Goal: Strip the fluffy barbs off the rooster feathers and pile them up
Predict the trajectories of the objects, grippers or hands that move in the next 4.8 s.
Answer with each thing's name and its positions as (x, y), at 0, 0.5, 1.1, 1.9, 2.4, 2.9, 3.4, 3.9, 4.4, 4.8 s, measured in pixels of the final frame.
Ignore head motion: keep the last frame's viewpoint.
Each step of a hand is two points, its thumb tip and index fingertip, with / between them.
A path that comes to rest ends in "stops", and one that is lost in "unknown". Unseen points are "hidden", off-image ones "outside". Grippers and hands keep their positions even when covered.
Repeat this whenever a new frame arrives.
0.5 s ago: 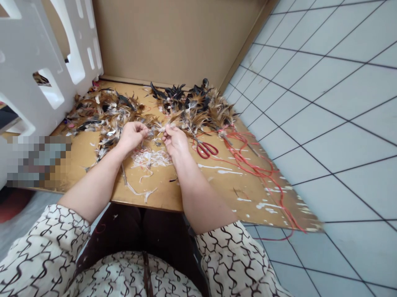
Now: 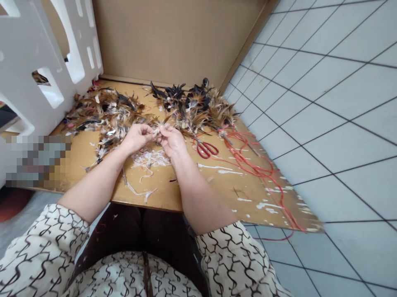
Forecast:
small bunch of brown rooster feathers: (163, 125) (174, 122) (173, 120) (166, 122) (165, 118) (167, 122) (155, 125) (162, 124) (164, 123) (160, 122)
left hand: (158, 137)/(154, 137) (152, 155)/(152, 154) (144, 134)/(143, 136) (143, 129)/(142, 129) (146, 129)/(142, 128) (148, 133)/(146, 124) (148, 140)/(150, 129) (154, 135)/(151, 134) (153, 131)/(148, 131) (155, 134)/(152, 133)
right hand: (156, 126)/(161, 128) (167, 121)/(173, 125) (164, 122)/(171, 127) (157, 125)/(164, 130) (157, 126)/(162, 131) (157, 125)/(164, 131) (146, 131)/(154, 134) (159, 125)/(163, 126) (158, 125)/(162, 126) (151, 127)/(158, 130)

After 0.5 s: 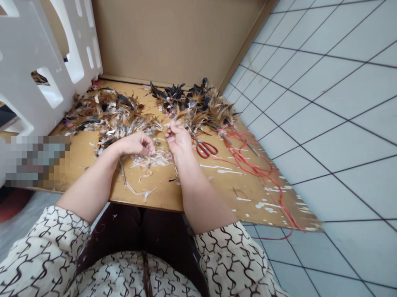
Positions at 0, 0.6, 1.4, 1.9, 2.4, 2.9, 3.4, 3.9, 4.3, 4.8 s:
small bunch of brown rooster feathers: (173, 121) (173, 120) (165, 122) (165, 118) (167, 122) (154, 125) (162, 124) (164, 123) (160, 122) (158, 123)
left hand: (151, 155)/(152, 154) (143, 134)/(143, 136) (143, 128)/(141, 128) (145, 128)/(141, 128) (148, 133)/(145, 124) (148, 139)/(150, 129) (154, 135)/(150, 134) (153, 131)/(148, 131) (155, 133)/(152, 133) (155, 134)/(150, 134)
right hand: (167, 121)/(173, 125) (163, 121)/(170, 127) (157, 124)/(164, 130) (156, 126)/(161, 131) (156, 125)/(164, 130) (146, 130)/(154, 134) (159, 124)/(163, 126) (157, 125)/(162, 126) (151, 126)/(158, 130) (149, 127)/(158, 131)

